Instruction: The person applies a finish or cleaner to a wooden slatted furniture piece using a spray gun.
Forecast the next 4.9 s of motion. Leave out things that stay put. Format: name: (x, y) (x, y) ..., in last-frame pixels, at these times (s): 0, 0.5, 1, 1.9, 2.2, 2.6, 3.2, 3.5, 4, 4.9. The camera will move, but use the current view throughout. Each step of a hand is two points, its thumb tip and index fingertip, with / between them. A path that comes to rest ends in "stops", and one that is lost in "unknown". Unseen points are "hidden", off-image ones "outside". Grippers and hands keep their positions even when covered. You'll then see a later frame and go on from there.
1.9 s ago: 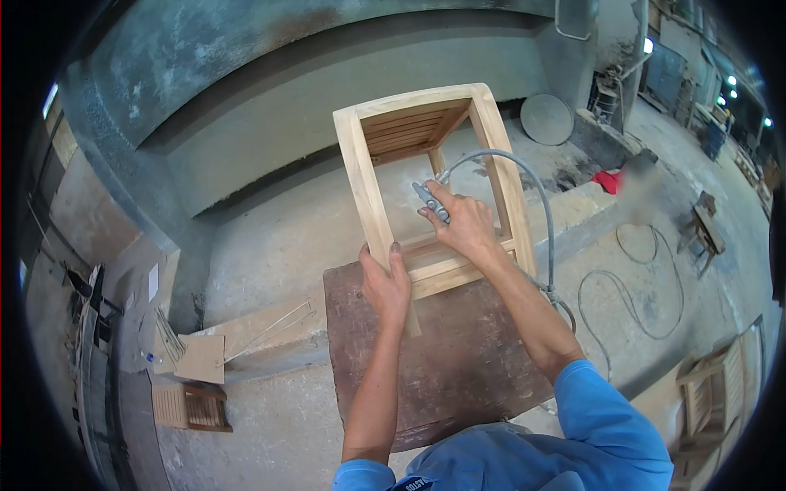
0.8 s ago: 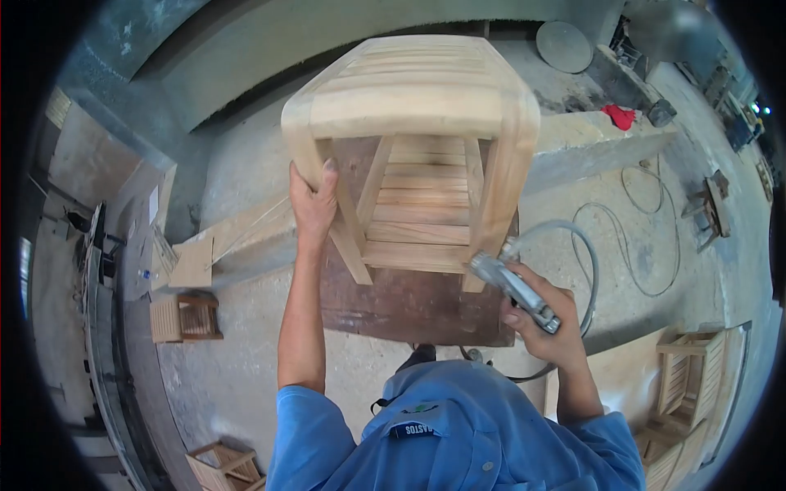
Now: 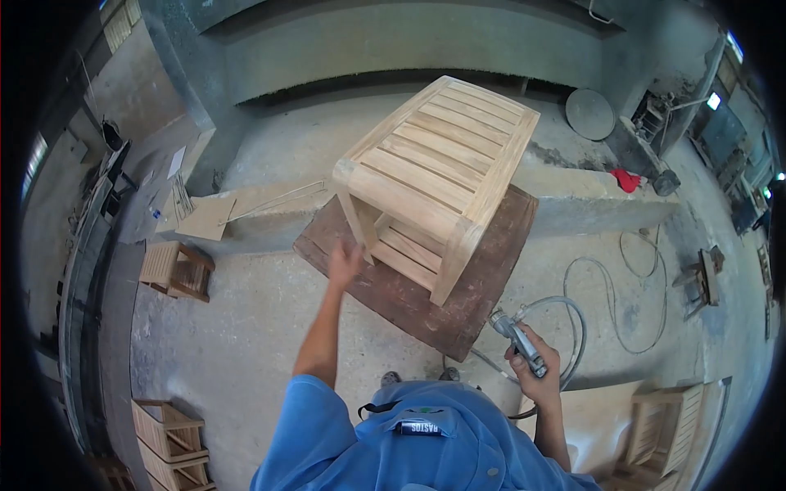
wooden slatted stool: (436, 178) (422, 190) (412, 188) (438, 187) (438, 187) (438, 187) (438, 187) (438, 187) (437, 190) (426, 158)
metal spray gun with hose: (517, 340) (370, 310) (393, 338) (557, 325) (529, 317) (504, 321) (515, 318) (596, 328) (597, 321) (554, 288)
left hand: (362, 252)/(351, 244) (420, 376)/(424, 357) (392, 371)/(391, 352) (382, 368)/(367, 360) (376, 414)/(366, 411) (370, 438)/(363, 436) (357, 365)/(352, 360) (338, 325)/(327, 316) (339, 226)/(337, 217) (344, 127)/(326, 121)
right hand: (509, 357)/(516, 326) (369, 330)/(367, 293) (385, 353)/(390, 322) (581, 338)/(552, 310) (541, 320)/(521, 311) (503, 316)/(498, 322) (521, 336)/(519, 304) (592, 339)/(592, 320) (585, 335)/(599, 313) (539, 296)/(562, 277)

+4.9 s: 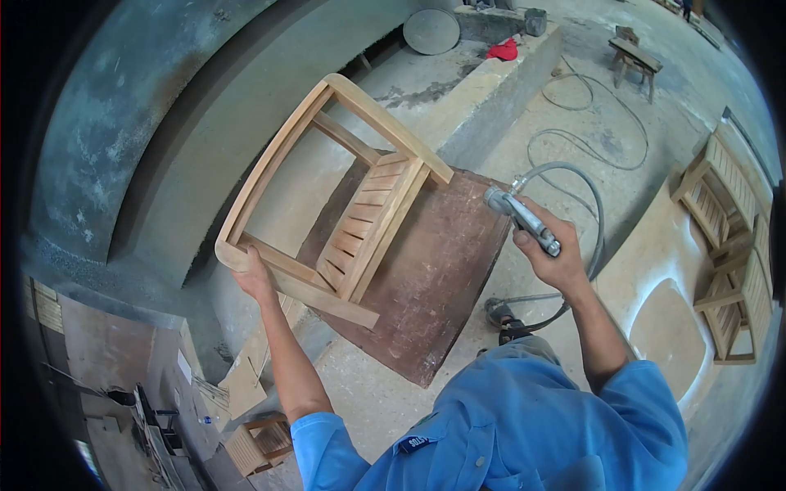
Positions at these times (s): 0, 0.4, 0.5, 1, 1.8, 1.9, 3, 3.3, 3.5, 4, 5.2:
wooden slatted stool: (334, 203) (322, 202) (323, 202) (323, 205) (356, 227) (360, 227) (366, 223) (367, 223) (363, 217) (330, 204) (307, 204)
metal spray gun with hose: (521, 216) (500, 185) (485, 197) (438, 222) (439, 272) (447, 276) (491, 229) (487, 241) (514, 244) (504, 180) (353, 96)
left hand: (252, 247)/(238, 253) (244, 248)/(235, 254) (244, 251)/(234, 258) (271, 271)/(254, 283) (359, 315)/(342, 318) (354, 315)/(338, 316) (331, 313)/(318, 309) (330, 312)/(312, 307) (306, 291)/(288, 285) (243, 253)/(240, 258) (243, 274)/(239, 285)
right hand: (514, 236)/(519, 199) (492, 200)/(495, 174) (480, 212)/(479, 186) (440, 239)/(429, 220) (441, 283)/(431, 263) (448, 291)/(439, 271) (480, 243)/(483, 217) (481, 255)/(483, 228) (506, 253)/(509, 226) (501, 193)/(497, 169) (351, 105)/(346, 91)

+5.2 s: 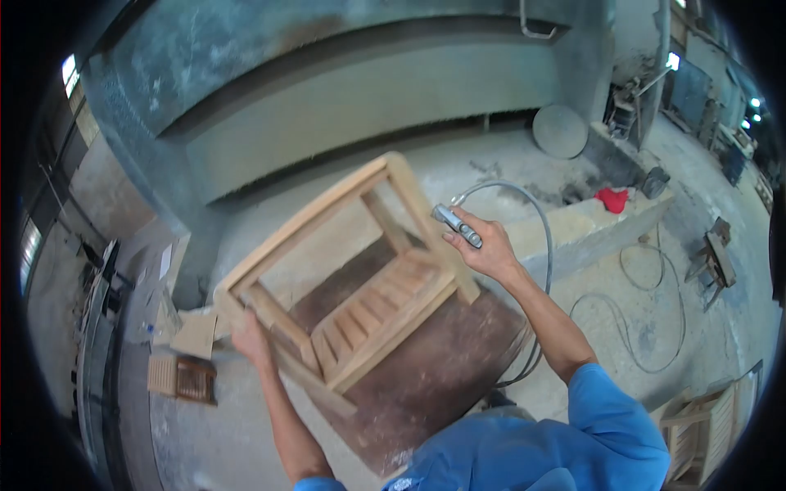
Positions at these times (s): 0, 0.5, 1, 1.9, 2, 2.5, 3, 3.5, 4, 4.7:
wooden slatted stool: (346, 285) (355, 268) (377, 320) (407, 348) (423, 368) (471, 438) (334, 473) outside (166, 474) (133, 466)
metal spray gun with hose: (457, 225) (512, 19) hidden hidden hidden hidden hidden hidden hidden hidden
left hand: (249, 309)/(241, 309) (261, 344)/(253, 340) (344, 416)/(322, 418) (337, 449)/(322, 443) (359, 478)/(341, 466) outside outside outside outside outside
right hand: (449, 236)/(454, 212) (507, 28)/(512, 10) (484, 87)/(483, 74) (509, 236)/(493, 238) (535, 255)/(514, 256) (621, 324)/(589, 328) (461, 379)/(443, 364) (207, 424)/(223, 409) (143, 400)/(157, 389) (104, 407)/(109, 407)

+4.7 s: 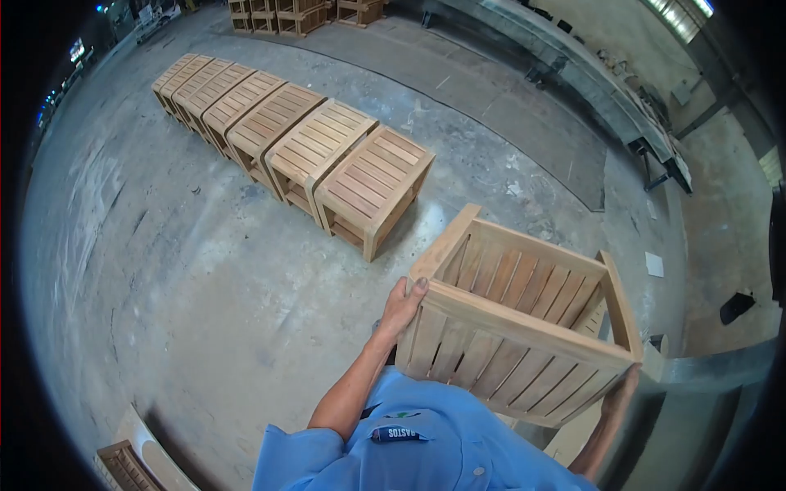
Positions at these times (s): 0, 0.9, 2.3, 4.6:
wooden slatted stool: (516, 325) (462, 220) (432, 231) (432, 231)
left hand: (422, 279)/(424, 283) (405, 241)/(406, 256) (420, 434)/(420, 437) outside
right hand: (638, 365)/(628, 353) (481, 160)/(483, 169) (483, 271)/(485, 271) (126, 395)/(129, 385)

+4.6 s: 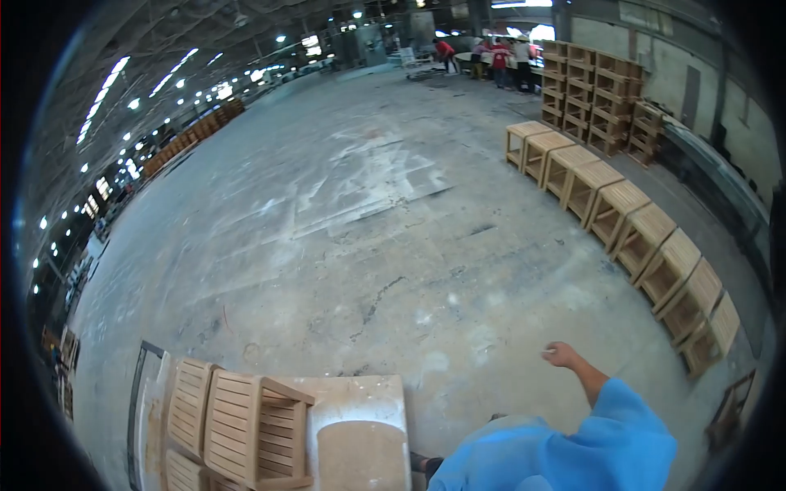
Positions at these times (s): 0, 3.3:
wooden slatted stool: (255, 430) (379, 473)
left hand: outside/(305, 490) outside
right hand: (548, 363)/(556, 354) (358, 400)/(377, 406)

